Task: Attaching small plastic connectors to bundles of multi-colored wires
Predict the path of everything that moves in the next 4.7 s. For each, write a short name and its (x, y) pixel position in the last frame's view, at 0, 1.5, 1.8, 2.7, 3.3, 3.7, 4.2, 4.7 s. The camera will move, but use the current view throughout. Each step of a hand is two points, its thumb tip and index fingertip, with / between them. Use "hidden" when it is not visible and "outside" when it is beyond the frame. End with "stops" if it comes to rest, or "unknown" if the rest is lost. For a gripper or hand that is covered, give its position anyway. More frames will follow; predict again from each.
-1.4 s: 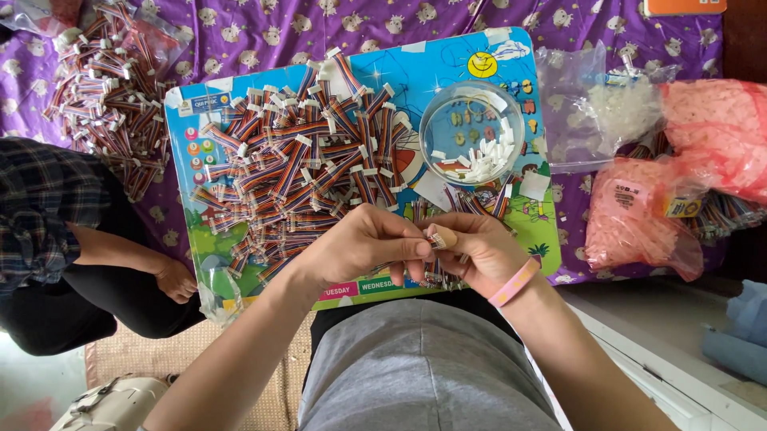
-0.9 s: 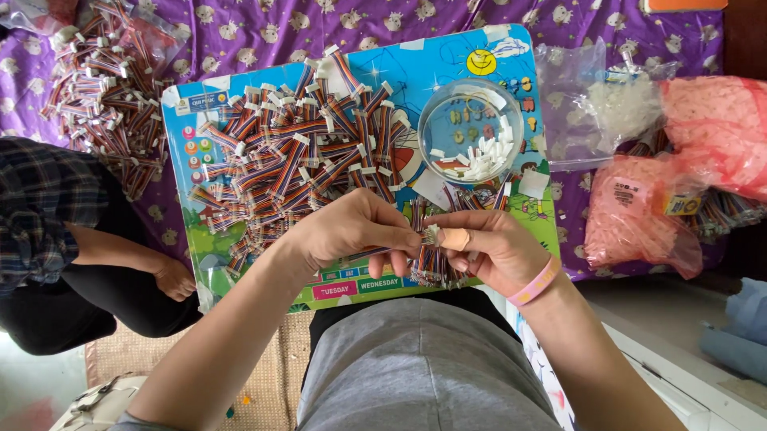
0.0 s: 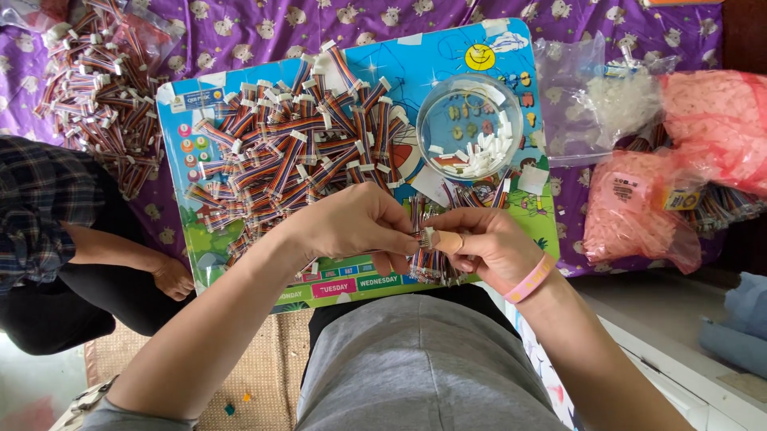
multi-colored wire bundle: (421, 241) (415, 234) (416, 233) (420, 213) hidden hidden hidden hidden
multi-colored wire bundle: hidden hidden hidden hidden hidden hidden (415, 220) (412, 204)
small white plastic connector: (430, 237) (425, 231) (424, 231) (427, 211) hidden hidden hidden hidden
left hand: (414, 248)/(417, 251) (407, 230)/(410, 249) (410, 232)/(412, 252) (413, 219)/(407, 222) (375, 167)/(375, 170) (427, 200)/(428, 195) (407, 216)/(402, 218) (421, 209)/(430, 217)
right hand: (434, 242)/(428, 228) (422, 233)/(422, 224) (416, 231)/(419, 225) (427, 218)/(428, 209) (446, 197)/(440, 196) (449, 189)/(426, 197) (427, 227)/(427, 235) (416, 243)/(412, 246)

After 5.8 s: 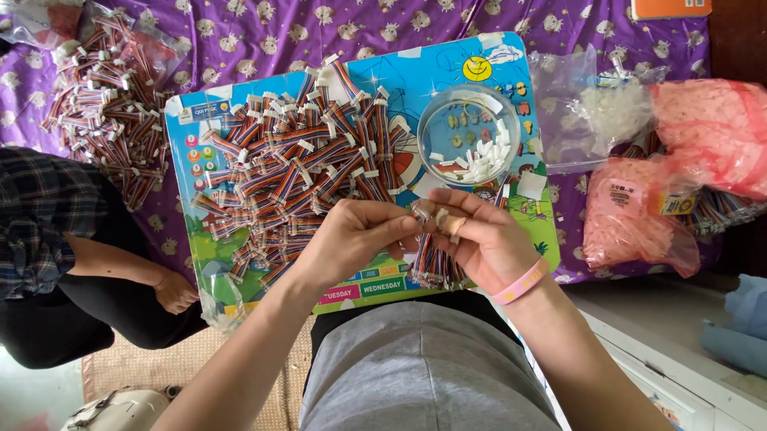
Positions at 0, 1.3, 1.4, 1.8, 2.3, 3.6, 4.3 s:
multi-colored wire bundle: (418, 219) (392, 264) (391, 264) (417, 252) (420, 254) (416, 240) (414, 245)
small white plastic connector: (441, 217) (435, 246) (434, 245) (431, 249) (432, 252) (424, 240) (421, 243)
left hand: (420, 223)/(426, 233) (421, 263)/(424, 272) (420, 261)/(422, 270) (416, 262)/(418, 267) (417, 262)/(421, 269) (410, 239)/(416, 258) (409, 243)/(420, 246)
right hand: (444, 222)/(431, 197) (445, 250)/(432, 237) (445, 249)/(431, 237) (435, 253)/(426, 241) (437, 254)/(431, 246) (416, 240)/(416, 234) (412, 243)/(413, 238)

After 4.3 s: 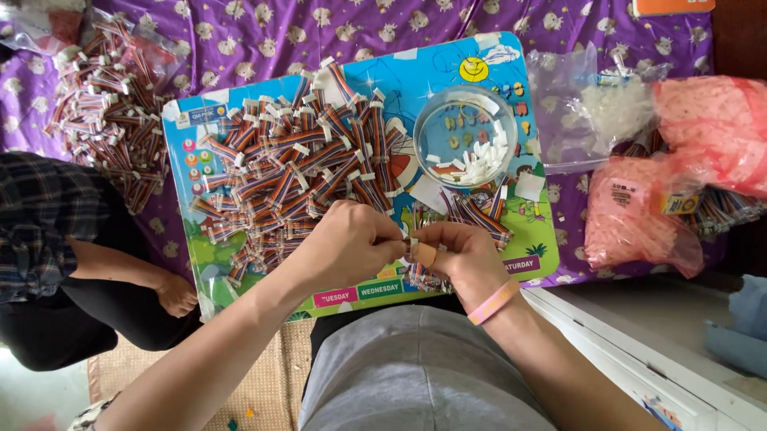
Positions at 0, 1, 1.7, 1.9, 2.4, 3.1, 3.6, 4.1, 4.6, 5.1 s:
multi-colored wire bundle: hidden (429, 249) (423, 222) (417, 234) (410, 278) (421, 241) (420, 249) (420, 246) (398, 260) (390, 257)
left hand: (400, 246)/(411, 249) (424, 245)/(417, 256) (431, 233)/(434, 249) (418, 204)/(434, 212) (442, 255)/(432, 277) (417, 235)/(422, 241) (423, 263)/(426, 275) (423, 260)/(430, 267) (420, 263)/(423, 270) (415, 256)/(416, 266)
right hand: (404, 246)/(406, 241) (430, 265)/(427, 278) (429, 260)/(424, 271) (425, 265)/(426, 284) (422, 227)/(412, 227) (433, 222)/(419, 218) (433, 247)/(420, 226) (434, 243)/(422, 226) (445, 245)/(429, 230) (445, 245)/(429, 229)

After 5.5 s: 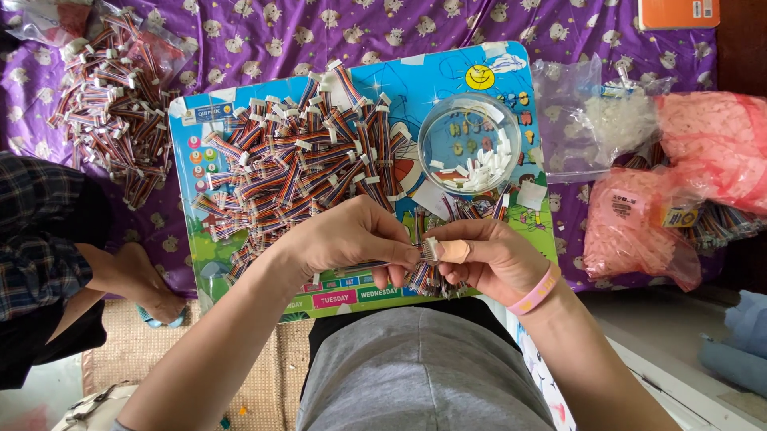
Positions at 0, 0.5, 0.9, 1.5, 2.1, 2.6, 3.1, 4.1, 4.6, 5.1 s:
multi-colored wire bundle: (393, 260) (422, 249) (418, 247) hidden hidden hidden hidden hidden hidden hidden
multi-colored wire bundle: hidden hidden hidden hidden (418, 260) (400, 266) (421, 241) (410, 281) (404, 276) (416, 229)
left hand: (419, 260)/(417, 268) (420, 252)/(422, 258) (414, 245)/(421, 256) (377, 199)/(368, 180) (413, 271)/(409, 267) (415, 246)/(413, 253) (435, 246)/(442, 249) (443, 255)/(439, 274) (432, 246)/(435, 257) (416, 228)/(422, 234)
right hand: (444, 253)/(430, 238) (429, 249)/(428, 238) (425, 245)/(427, 237) (485, 187)/(473, 188) (424, 258)/(421, 264) (404, 265)/(403, 277) (424, 259)/(424, 275) (421, 223)/(411, 223) (415, 220)/(410, 230) (436, 210)/(422, 223)

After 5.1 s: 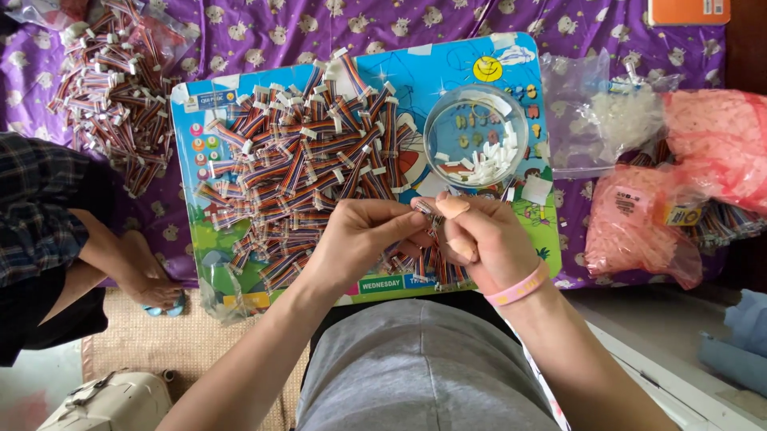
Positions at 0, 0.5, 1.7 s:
multi-colored wire bundle: (422, 221) (413, 232) (389, 262)
small white plastic connector: hidden (442, 221) (431, 245)
left hand: (422, 220)/(428, 226) (414, 236)/(421, 243) (416, 262)/(417, 271)
right hand: (442, 202)/(427, 215) (444, 228)/(436, 207) (438, 247)/(423, 236)

